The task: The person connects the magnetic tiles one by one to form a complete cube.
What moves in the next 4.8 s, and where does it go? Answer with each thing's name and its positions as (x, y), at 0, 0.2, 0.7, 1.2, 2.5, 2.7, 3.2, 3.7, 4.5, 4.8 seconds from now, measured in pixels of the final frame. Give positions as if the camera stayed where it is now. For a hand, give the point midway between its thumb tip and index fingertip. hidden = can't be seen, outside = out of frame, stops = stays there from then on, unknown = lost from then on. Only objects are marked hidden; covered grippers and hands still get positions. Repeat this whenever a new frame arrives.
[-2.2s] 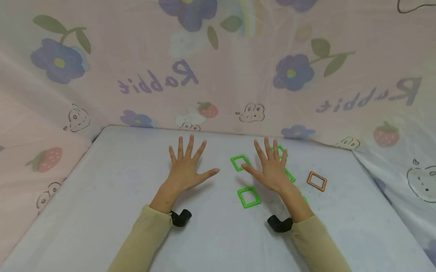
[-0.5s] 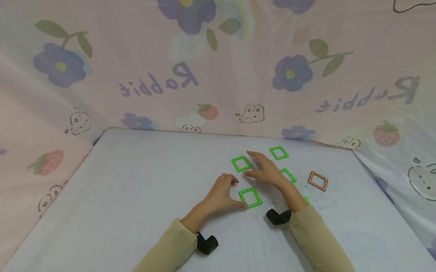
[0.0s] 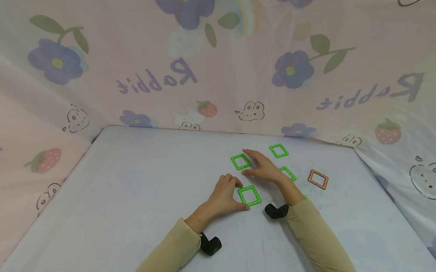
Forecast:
green square magnetic tile: (249, 196) (249, 196) (248, 196) (245, 194) (232, 184) (230, 183) stops
green square magnetic tile: (241, 161) (241, 161) (241, 162) (242, 163) (245, 166) (245, 167) (245, 173) (243, 177) stops
left hand: (248, 199) (247, 199) (247, 199) (243, 196) (229, 185) (227, 184) stops
right hand: (245, 161) (244, 161) (240, 163) (240, 163) (247, 166) (247, 167) (248, 171) (248, 175) (244, 175) (244, 174)

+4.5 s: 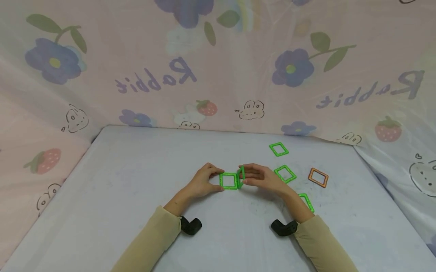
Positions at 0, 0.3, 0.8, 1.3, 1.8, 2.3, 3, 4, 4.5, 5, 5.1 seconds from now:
green square magnetic tile: (240, 177) (241, 177) (240, 177) (239, 175) (237, 173) (234, 170) (232, 168) stops
left hand: (226, 181) (226, 181) (226, 182) (225, 183) (223, 183) (222, 183) (225, 185) (230, 172) stops
right hand: (244, 174) (244, 173) (246, 173) (245, 172) (243, 170) (244, 169) (243, 166) (243, 162) (243, 162) (251, 163) (252, 163)

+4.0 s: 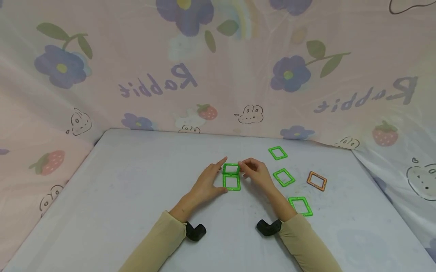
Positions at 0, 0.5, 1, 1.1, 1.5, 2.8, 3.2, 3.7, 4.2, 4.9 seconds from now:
green square magnetic tile: (284, 178) (284, 178) (284, 178) (284, 178) (284, 178) (284, 178) (282, 178) (278, 178) (266, 172) (254, 173)
right hand: (242, 165) (242, 165) (250, 166) (251, 166) (262, 166) (283, 172) (284, 175) (279, 175) (267, 169) (255, 170)

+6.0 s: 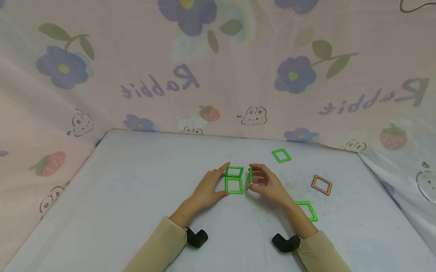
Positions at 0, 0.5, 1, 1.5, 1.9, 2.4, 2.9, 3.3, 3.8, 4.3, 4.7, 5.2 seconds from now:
green square magnetic tile: (249, 178) (247, 180) (245, 180) (245, 180) (245, 180) (244, 179) (244, 176) (244, 175) (244, 174) (242, 173) (239, 171) (237, 170)

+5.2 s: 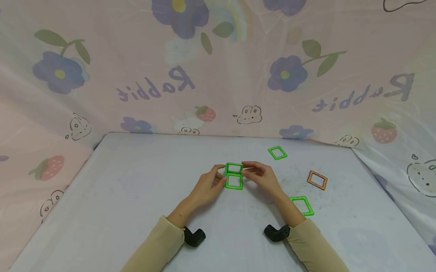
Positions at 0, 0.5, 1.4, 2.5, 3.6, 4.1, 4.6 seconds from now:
green square magnetic tile: (277, 153) (277, 153) (277, 153) (277, 153) (275, 154) (272, 157) (268, 160)
right hand: (245, 169) (245, 169) (260, 160) (279, 153) (279, 153) (276, 157) (271, 158)

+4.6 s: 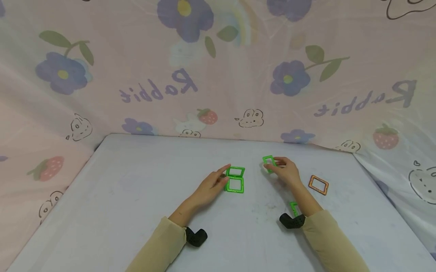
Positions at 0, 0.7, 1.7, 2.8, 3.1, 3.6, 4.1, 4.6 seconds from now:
green square magnetic tile: (270, 163) (267, 166) (261, 172) (254, 177) (252, 179) (251, 180) (249, 181) (246, 179)
right hand: (272, 161) (270, 162) (265, 169) (257, 176) (256, 178) (253, 180) (251, 181) (249, 178)

